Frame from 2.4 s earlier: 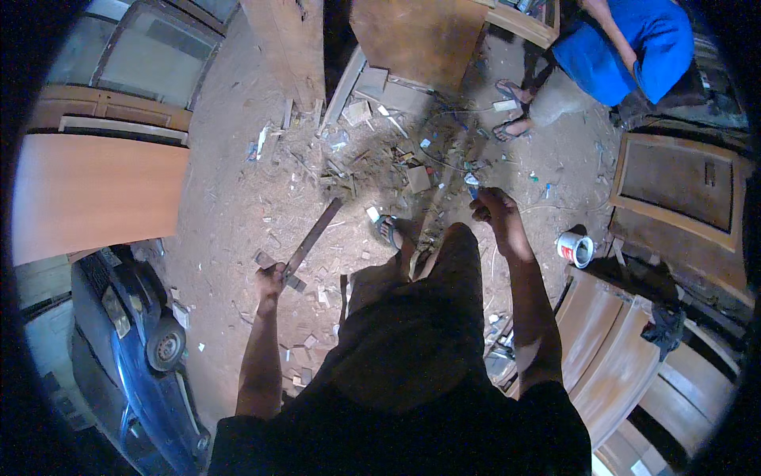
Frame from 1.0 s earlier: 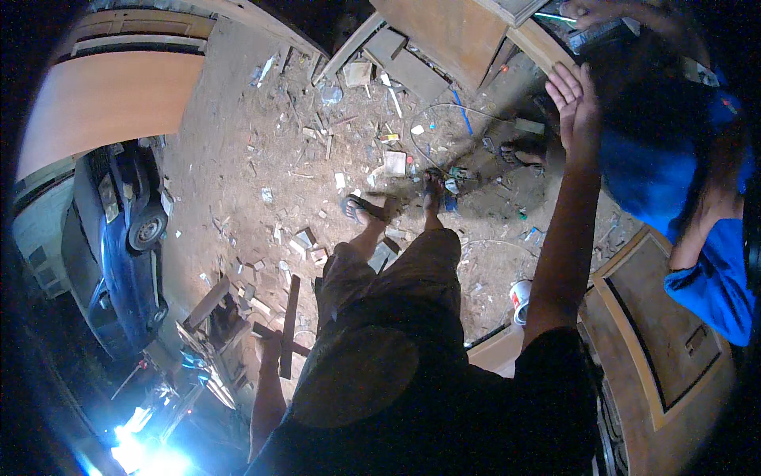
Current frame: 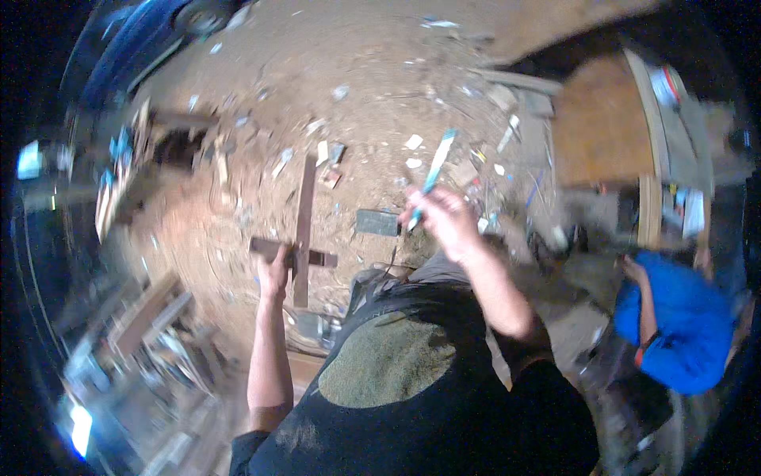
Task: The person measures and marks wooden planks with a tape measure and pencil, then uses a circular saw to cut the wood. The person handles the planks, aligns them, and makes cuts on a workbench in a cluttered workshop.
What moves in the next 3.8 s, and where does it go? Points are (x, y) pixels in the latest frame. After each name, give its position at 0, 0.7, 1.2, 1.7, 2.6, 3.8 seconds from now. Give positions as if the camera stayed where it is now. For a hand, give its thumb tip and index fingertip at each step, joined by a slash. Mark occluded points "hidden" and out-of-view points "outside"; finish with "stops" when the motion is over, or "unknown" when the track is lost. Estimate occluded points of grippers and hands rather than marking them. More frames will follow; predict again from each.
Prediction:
wooden T-square guide: (303, 233) (191, 303) (142, 273) (124, 234) (96, 219) (104, 206)
green carpenter pencil: (432, 176) (208, 306) (144, 261) (125, 226) (97, 218) (96, 223)
left hand: (284, 243)/(289, 248) (209, 323)/(208, 316) (242, 378)/(245, 376) (201, 319)/(209, 322) (117, 274)/(121, 277) (105, 214)/(104, 204)
right hand: (416, 196)/(408, 198) (220, 327)/(220, 304) (151, 273)/(154, 263) (127, 237)/(131, 232) (98, 228)/(101, 222) (100, 227)/(101, 225)

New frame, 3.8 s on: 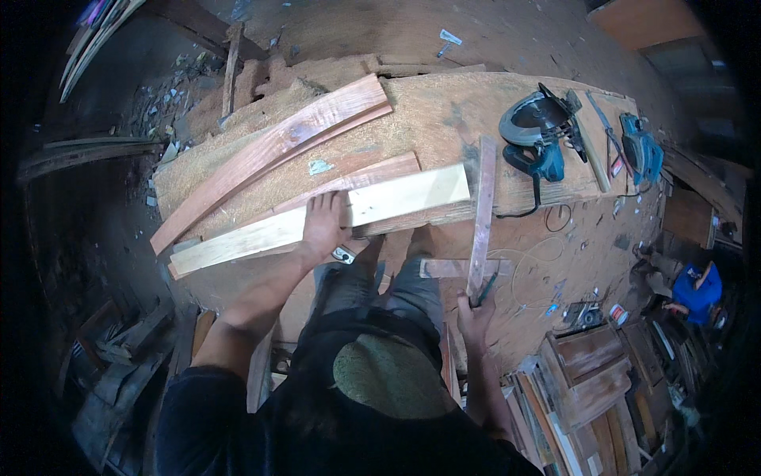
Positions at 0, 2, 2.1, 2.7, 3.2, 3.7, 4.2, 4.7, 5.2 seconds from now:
wooden T-square guide: (482, 226) (408, 165) (406, 165) (412, 166) (413, 164) (408, 150) (410, 167) stops
green carpenter pencil: (487, 287) (423, 210) (421, 210) (465, 127) (455, 113) (335, 149) (345, 150) stops
teal circular saw: (539, 137) (539, 137) (539, 137) (539, 137) (539, 137) (539, 137) (539, 133) (562, 161) (477, 229)
stacked pale and reddish plank pair: (323, 215) (349, 199) (349, 199) (332, 200) stops
stacked pair of reddish planks: (271, 149) (255, 159) (252, 164) stops
left hand: (348, 230)/(340, 193) (372, 154)/(374, 130) (380, 168)/(381, 143) (399, 217)/(410, 178) (401, 218)/(413, 180) (399, 221)/(404, 184) (398, 219)/(407, 176) (393, 218)/(403, 176) (389, 219)/(402, 176)
right hand: (462, 292)/(470, 285) (420, 223)/(434, 207) (423, 221)/(437, 207) (465, 138)/(473, 137) (453, 125)/(461, 118) (355, 150)/(354, 140) (508, 168)/(514, 161) (549, 170)/(553, 167) (471, 261)/(479, 252)

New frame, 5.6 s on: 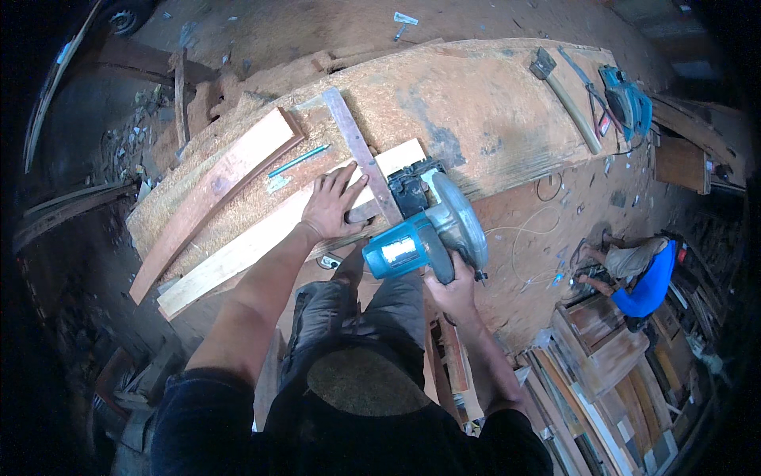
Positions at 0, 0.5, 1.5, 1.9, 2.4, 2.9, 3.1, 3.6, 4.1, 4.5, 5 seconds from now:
wooden T-square guide: (369, 164) (364, 160) (360, 158) (358, 155) (358, 154) (349, 137) (355, 170) (344, 179) (341, 210) (348, 155) (441, 112)
teal circular saw: (428, 226) (420, 216) (409, 189) (404, 176) (396, 158) (382, 146) (439, 136) (537, 93) (527, 103) stops
stacked pale and reddish plank pair: (289, 221) (285, 221) (281, 222) (280, 222) (279, 221) (263, 235) (253, 240) (262, 236) (262, 236) (262, 236) (249, 242)
small pale wood offcut: hidden hidden hidden hidden hidden hidden hidden (428, 153) (420, 122) hidden hidden
left hand: (359, 226)/(364, 177) (360, 227)/(364, 178) (357, 227)/(365, 181) (355, 219)/(366, 180) (356, 221)/(361, 183) (359, 227)/(364, 183) (348, 231)/(350, 180) (349, 240)/(333, 217) (374, 266)/(347, 256) (394, 222)/(371, 210) (300, 233)/(275, 203)
right hand: (428, 269)/(437, 254) (425, 260)/(431, 244) (413, 237)/(419, 224) (406, 226)/(412, 210) (397, 208)/(406, 200) (390, 173)/(398, 162) (448, 153)/(455, 132) (504, 125)/(505, 123) (430, 156)/(428, 147) (407, 208)/(407, 186) (448, 170)/(464, 153)

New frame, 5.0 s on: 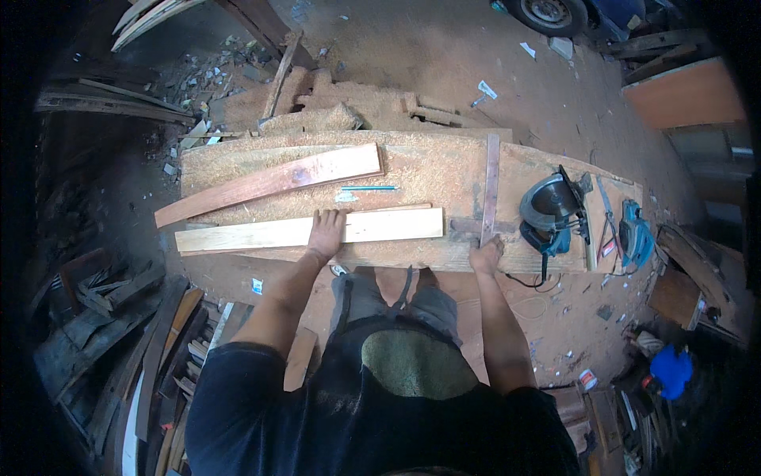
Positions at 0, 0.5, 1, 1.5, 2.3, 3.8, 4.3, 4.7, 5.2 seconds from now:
stacked pale and reddish plank pair: (309, 231) (281, 184) (130, 184) (232, 264) (244, 246) (244, 246) (244, 246) (244, 246) hidden
stacked pair of reddish planks: (271, 181) (271, 181) (271, 181) (271, 181) (266, 184) (207, 171) (323, 217) (325, 241) (330, 238)
left hand: (345, 241)/(338, 209) (309, 200)/(296, 158) (73, 149)/(105, 103) (220, 236)/(233, 227) (248, 231)/(237, 234) (161, 220)/(183, 199) (264, 253)/(259, 233) (278, 253)/(283, 228) (287, 259)/(283, 223)
right hand: (477, 243)/(494, 235) (414, 230)/(436, 213) (297, 251)/(305, 184) (361, 283)/(359, 237) (350, 195)/(350, 161) (303, 274)/(310, 237) (421, 108)/(414, 98) (449, 225)/(435, 216) (421, 247)/(437, 230)

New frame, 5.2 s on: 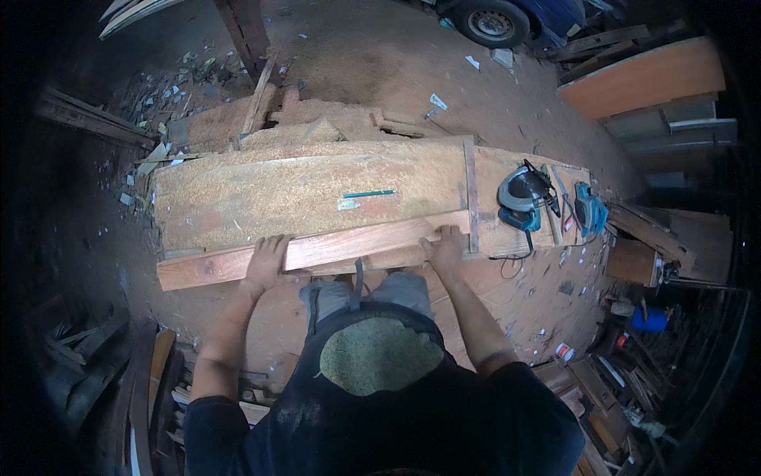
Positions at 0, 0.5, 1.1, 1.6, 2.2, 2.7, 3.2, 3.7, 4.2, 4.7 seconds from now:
green carpenter pencil: (369, 194) (369, 194) (369, 194) (372, 187) (342, 165) outside outside (228, 196) (304, 237) (277, 235)
stacked pair of reddish planks: (319, 250) (316, 240) (297, 232) (284, 241) stops
pink tape measure: outside outside outside outside outside outside outside (235, 216) (322, 248) (290, 240)
left hand: (293, 273)/(285, 235) (286, 269)/(284, 233) (344, 255)/(314, 241) (387, 361)/(380, 366) (372, 348)/(370, 349) (247, 302)/(250, 303) (223, 282)/(234, 287) (228, 222)/(235, 218) (166, 279)/(169, 276) (204, 258)/(203, 256)
right hand: (423, 242)/(435, 225) (443, 232)/(437, 211) (453, 250)/(457, 235) (391, 187)/(388, 184) (361, 173)/(357, 163) outside outside (226, 218)/(233, 212) (307, 247)/(312, 244) (279, 245)/(288, 235)

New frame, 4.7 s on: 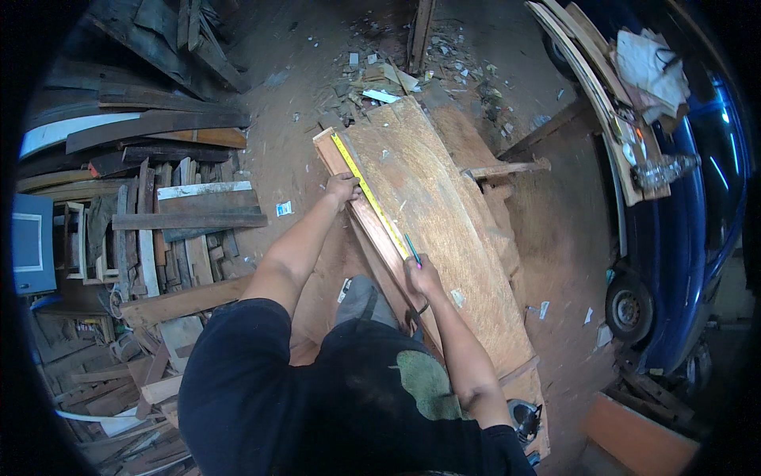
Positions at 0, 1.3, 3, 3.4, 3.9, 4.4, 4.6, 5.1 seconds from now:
green carpenter pencil: (413, 250) (492, 345) (471, 411) stops
pink tape measure: (417, 265) (477, 355) (492, 402) stops
left hand: (359, 180)/(358, 177) (424, 316)/(423, 303) (480, 389)/(480, 382) stops
right hand: (410, 258)/(416, 259) (470, 354)/(486, 353) (473, 392)/(474, 391) stops

